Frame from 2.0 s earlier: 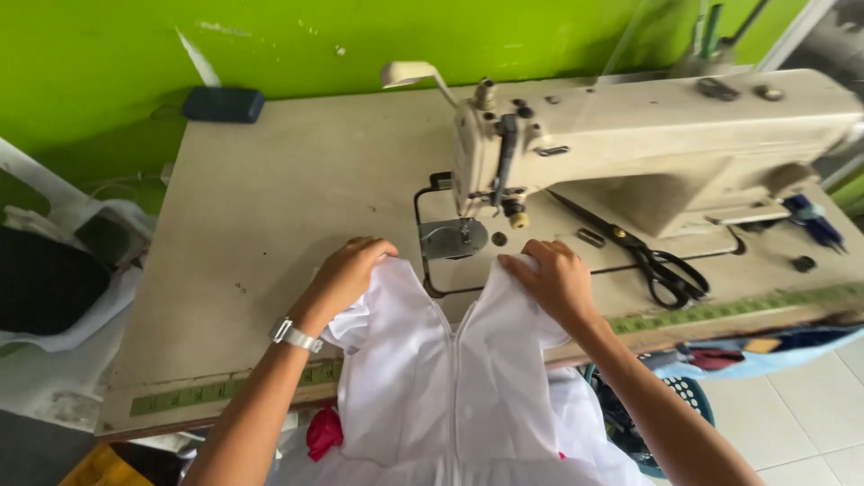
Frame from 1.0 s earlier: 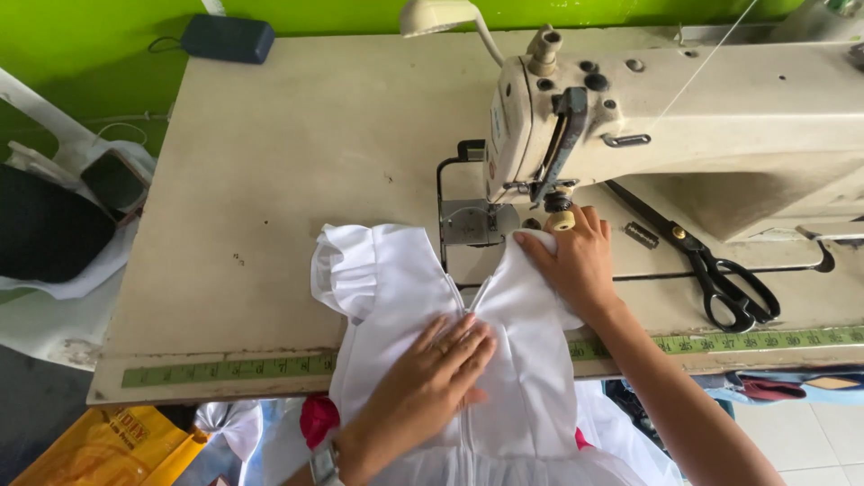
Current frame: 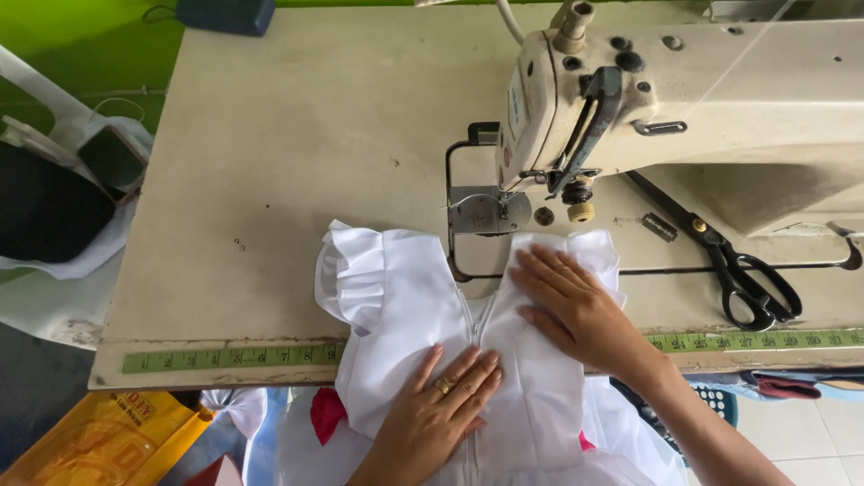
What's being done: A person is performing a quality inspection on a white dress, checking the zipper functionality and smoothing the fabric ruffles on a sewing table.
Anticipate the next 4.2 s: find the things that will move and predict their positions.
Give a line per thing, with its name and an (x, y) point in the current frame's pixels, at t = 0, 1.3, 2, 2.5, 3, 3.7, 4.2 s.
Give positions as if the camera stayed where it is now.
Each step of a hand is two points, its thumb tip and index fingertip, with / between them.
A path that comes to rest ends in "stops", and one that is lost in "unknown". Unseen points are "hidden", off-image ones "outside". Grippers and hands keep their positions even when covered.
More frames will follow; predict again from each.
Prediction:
left hand: (485, 414)/(501, 372) (491, 419)/(490, 372) (480, 406)/(487, 372) (478, 404)/(489, 374) (373, 341)/(365, 336) (404, 325)/(402, 320) (449, 302)/(457, 275)
right hand: (523, 313)/(510, 268) (513, 318)/(507, 265) (481, 340)/(484, 340) (482, 301)/(482, 303) (573, 309)/(566, 299) (521, 326)/(515, 299) (471, 308)/(469, 301)

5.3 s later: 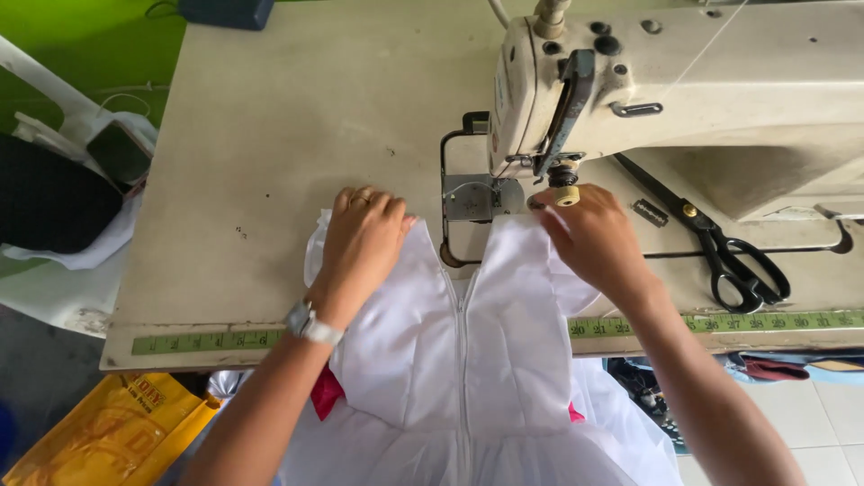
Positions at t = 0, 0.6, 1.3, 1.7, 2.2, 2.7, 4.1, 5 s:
white dress with ruffled sleeves: (462, 371) (472, 412) outside (462, 386) (451, 383) (451, 376) (450, 394) (475, 384)
left hand: (412, 225)/(398, 215) (394, 292)/(366, 280) outside (391, 244)/(390, 226) (415, 280)/(409, 262) (435, 311)/(409, 243) (367, 375)/(366, 347) (362, 316)/(355, 325)
right hand: (544, 217)/(544, 203) (599, 282)/(598, 266) outside (544, 245)/(546, 237) (473, 316)/(485, 270) (465, 324)/(509, 243) (528, 382)/(517, 367) (582, 326)/(599, 339)

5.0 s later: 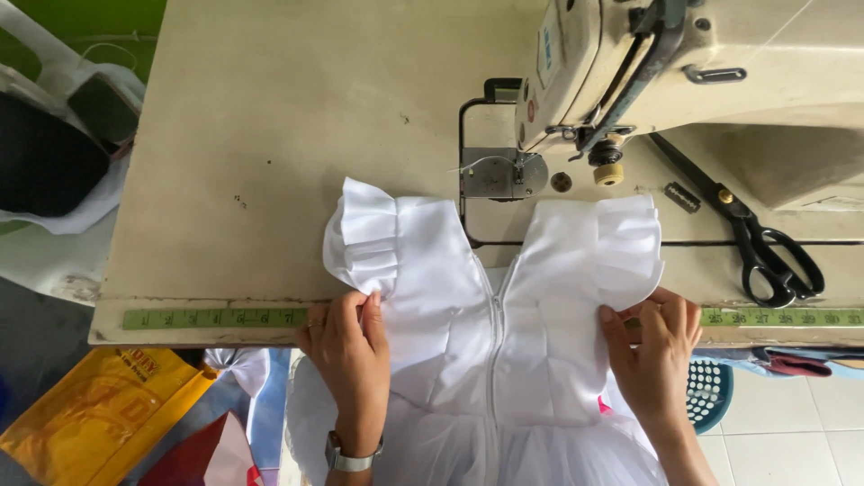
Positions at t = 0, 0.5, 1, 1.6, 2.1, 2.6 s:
left hand: (375, 296)/(367, 306) (445, 335)/(452, 321) (474, 302)/(473, 255) (506, 333)/(469, 261) stops
right hand: (607, 314)/(622, 328) (591, 323)/(574, 302) (506, 303)/(532, 235) (501, 317)/(499, 310) (500, 324)/(497, 321) (506, 301)/(502, 278)

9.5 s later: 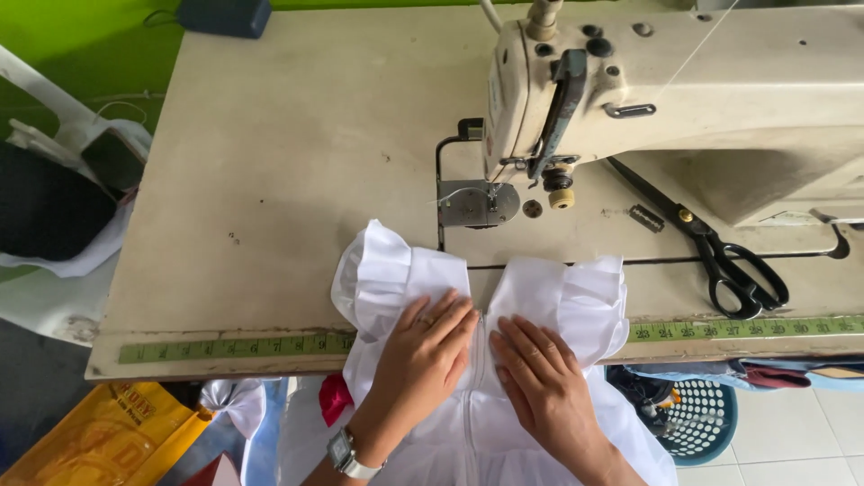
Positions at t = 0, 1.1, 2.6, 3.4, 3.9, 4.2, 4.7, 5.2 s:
white dress with ruffled sleeves: (470, 398) (470, 371) (471, 368) (470, 370) (471, 369) (470, 369) (474, 390) (473, 406)
left hand: (462, 333)/(475, 314) (468, 337)/(473, 307) (466, 330)/(473, 309) (466, 330)/(470, 306) (467, 330)/(472, 300) (467, 330)/(472, 300) (469, 338)/(474, 306) (455, 269)/(430, 243)
right hand: (500, 367)/(492, 336) (504, 330)/(493, 301) (505, 328)/(499, 297) (503, 330)/(494, 305) (503, 329)/(494, 305) (505, 328)/(493, 304) (506, 336)/(496, 313) (539, 280)/(551, 262)

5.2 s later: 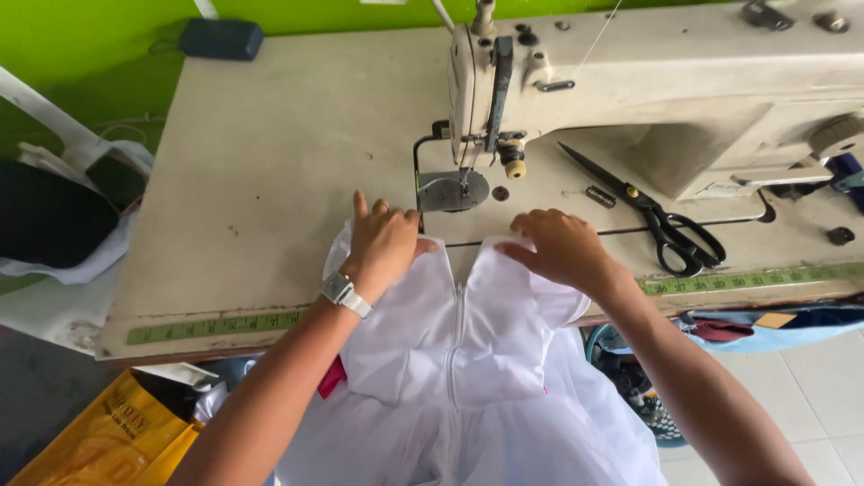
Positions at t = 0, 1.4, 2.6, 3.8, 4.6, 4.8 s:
white dress with ruffled sleeves: (452, 364) (472, 470) (457, 442) (456, 397) (443, 336) (442, 332)
left hand: (431, 246)/(408, 225) (378, 483)/(348, 453) outside/(389, 467) (361, 343)/(387, 340) (430, 290)/(429, 260) (423, 292)/(417, 253)
right hand: (503, 246)/(514, 233) outside (574, 468)/(585, 427) (569, 346)/(556, 331) (467, 311)/(461, 273) (467, 306)/(471, 258)

